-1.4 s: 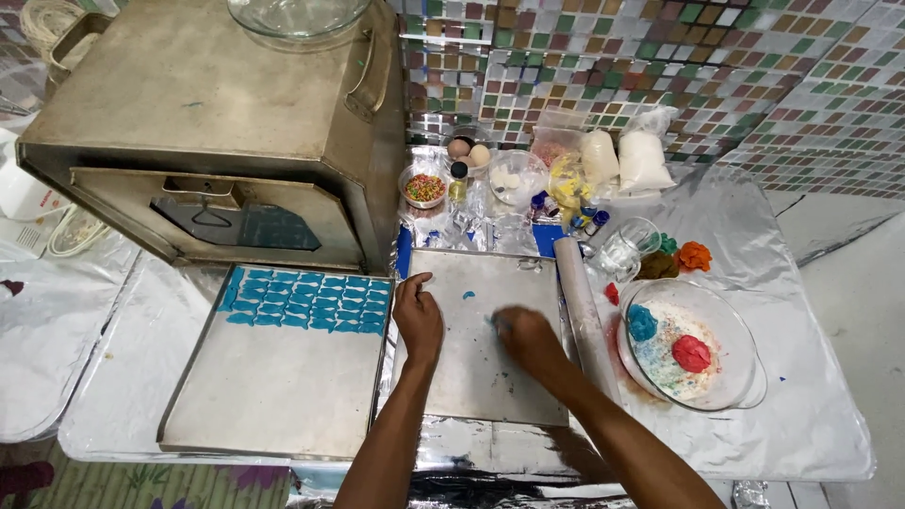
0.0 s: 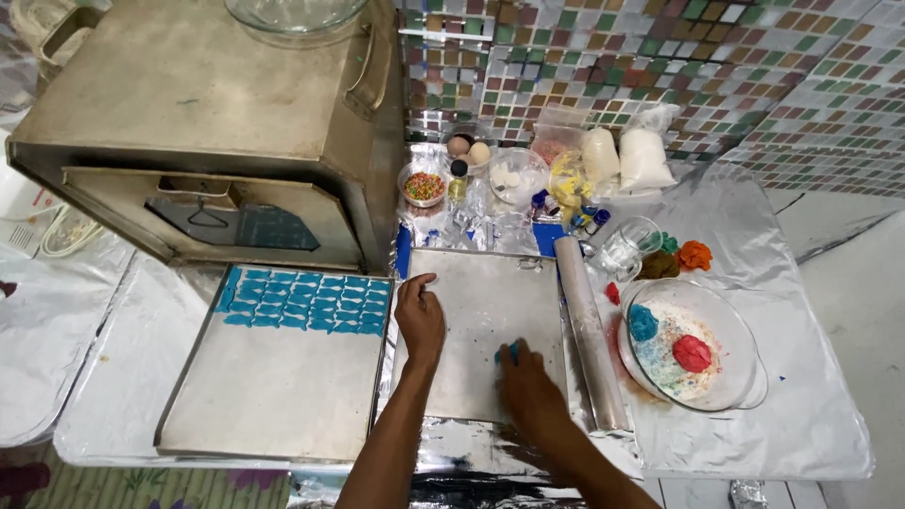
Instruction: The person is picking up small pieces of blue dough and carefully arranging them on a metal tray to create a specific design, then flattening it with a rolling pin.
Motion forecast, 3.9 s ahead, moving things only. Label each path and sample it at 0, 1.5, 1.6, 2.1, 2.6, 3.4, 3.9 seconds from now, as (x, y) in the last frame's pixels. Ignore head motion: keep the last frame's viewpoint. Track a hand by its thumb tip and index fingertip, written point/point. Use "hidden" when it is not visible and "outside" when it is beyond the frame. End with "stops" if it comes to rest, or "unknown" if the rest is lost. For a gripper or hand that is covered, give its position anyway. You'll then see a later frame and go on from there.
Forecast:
blue dough piece: (508, 353) (503, 365) (499, 346) (523, 352) (624, 295) hidden hidden
blue dough lump: (642, 322) (642, 322) (642, 322) (642, 322) (645, 312) (651, 295) (549, 318)
right hand: (501, 380)/(505, 349) (499, 372)/(486, 357) (501, 344)/(491, 336) (519, 309)/(510, 346) (606, 295)/(614, 288) (640, 293)/(644, 294) (530, 317)/(520, 302)

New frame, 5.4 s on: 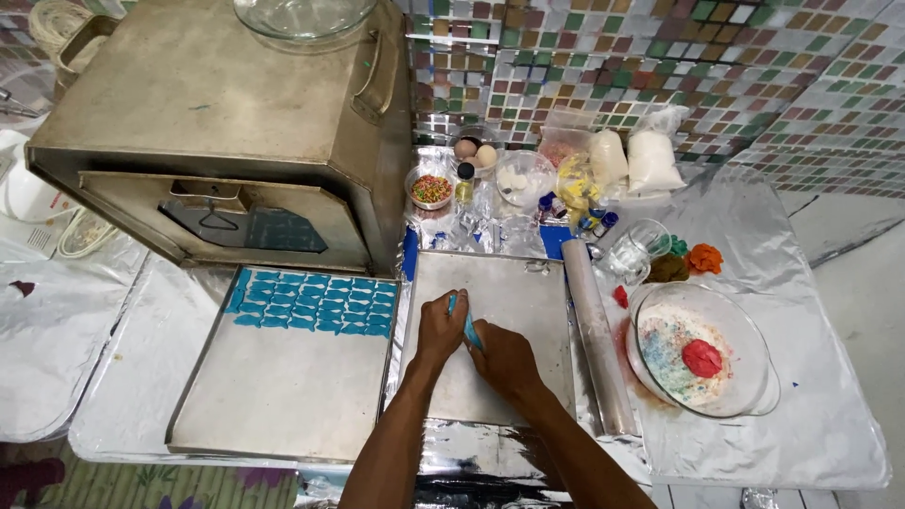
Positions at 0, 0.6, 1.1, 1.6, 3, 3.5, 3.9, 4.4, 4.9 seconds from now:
blue dough piece: (455, 304) (457, 305) (447, 298) (444, 303) hidden (442, 304) (479, 324) (457, 315) (453, 315)
blue dough lump: (471, 331) (481, 345) (525, 344) (529, 354) (692, 336) (539, 324) (487, 321) (469, 332) (487, 334)
left hand: (462, 291)/(457, 321) (465, 293)/(462, 321) (468, 295)/(455, 302) (458, 299)/(464, 305) (450, 285)/(449, 320) (452, 288)/(459, 278) (482, 303)/(492, 306) (449, 283)/(458, 312) (437, 276)/(450, 299)
right hand: (474, 345)/(477, 344) (483, 350)/(477, 340) (532, 317)/(526, 329) (543, 305)/(519, 341) (716, 314)/(714, 356) (538, 328)/(539, 311) (480, 323)/(472, 317) (466, 338)/(465, 320) (487, 341)/(495, 327)

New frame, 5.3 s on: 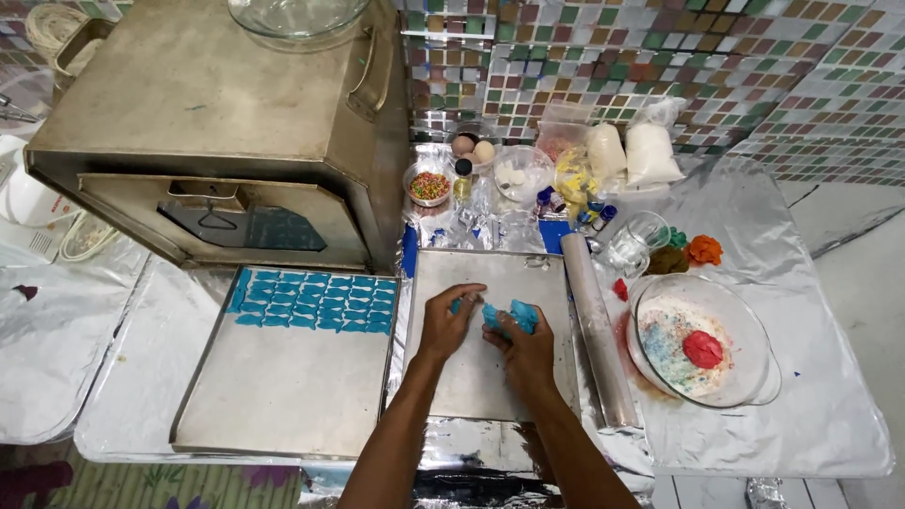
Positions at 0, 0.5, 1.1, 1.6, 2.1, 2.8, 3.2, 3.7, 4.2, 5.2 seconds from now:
blue dough lump: (516, 317) (503, 330) (574, 313) (697, 331) (675, 338) (654, 318) (662, 322) (694, 315) (696, 332) (701, 320)
left hand: (472, 295)/(487, 288) (484, 297)/(474, 322) (471, 289)/(464, 305) (458, 281)/(467, 319) (453, 283)/(464, 283) (444, 280)/(450, 312) (452, 281)/(454, 313) stops
right hand: (498, 316)/(510, 311) (488, 336)/(497, 331) (554, 308)/(573, 299) (688, 325)/(703, 319) (673, 338)/(690, 328) (684, 313)/(678, 299) (659, 339)/(671, 314) (680, 325)/(701, 295) (718, 295)/(702, 327) (693, 296)/(673, 304)

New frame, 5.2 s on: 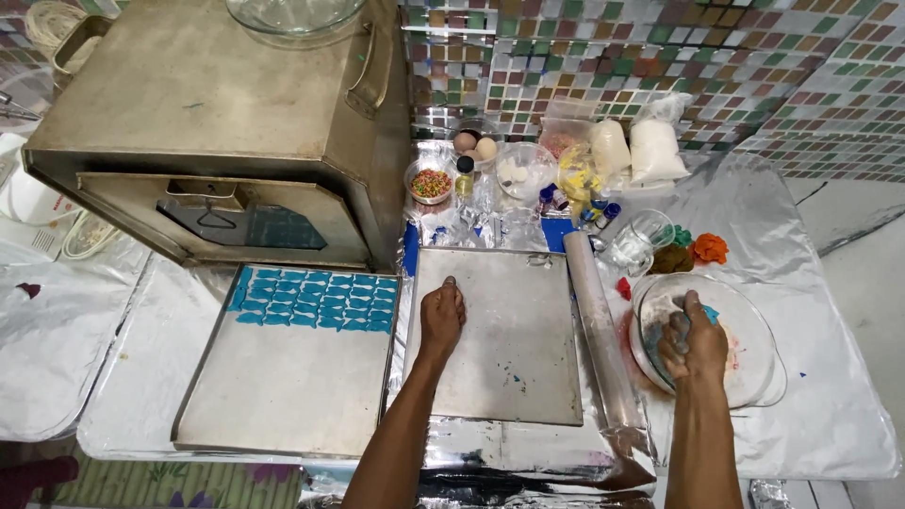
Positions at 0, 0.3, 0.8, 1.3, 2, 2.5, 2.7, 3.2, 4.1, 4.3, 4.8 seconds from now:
blue dough piece: hidden hidden hidden (448, 294) (464, 302) (473, 300) (474, 302) (480, 298) (502, 319) (501, 320) (517, 376)
blue dough lump: (703, 317) (709, 320) (691, 334) (651, 323) (657, 329) stops
left hand: (452, 278)/(455, 310) (451, 278)/(456, 311) (449, 277)/(457, 309) (442, 286)/(449, 269) (458, 284)/(477, 275) (475, 291)/(478, 282) (474, 290)/(479, 283) (481, 299)/(482, 285) (464, 287)/(467, 273) stops
right hand: (695, 293)/(675, 301) (744, 302)/(701, 317) (696, 314)/(698, 316) (665, 311)/(661, 290) (467, 321)/(467, 303) (477, 304)/(481, 288) (475, 308)/(471, 295) (491, 298)/(484, 293) (525, 373)/(521, 331) (516, 344)/(500, 312) (537, 391)/(518, 373)

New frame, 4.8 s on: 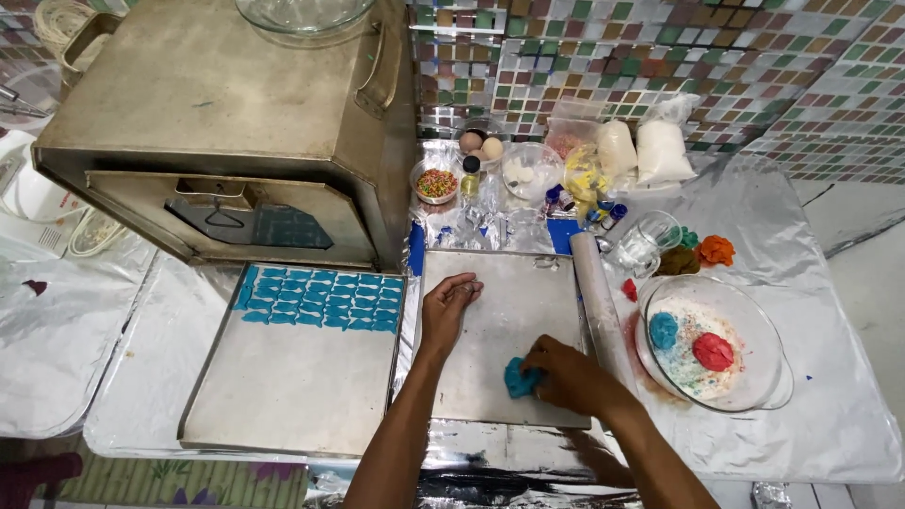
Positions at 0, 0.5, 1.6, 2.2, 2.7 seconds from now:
blue dough piece: (520, 376) (498, 321) stops
rolling pin: (605, 327) (605, 327) (550, 299) (535, 315) (530, 317)
right hand: (540, 391)/(521, 373) (504, 337)/(500, 324) (547, 333)/(562, 288) (516, 328)/(506, 292) (531, 286)/(539, 281)

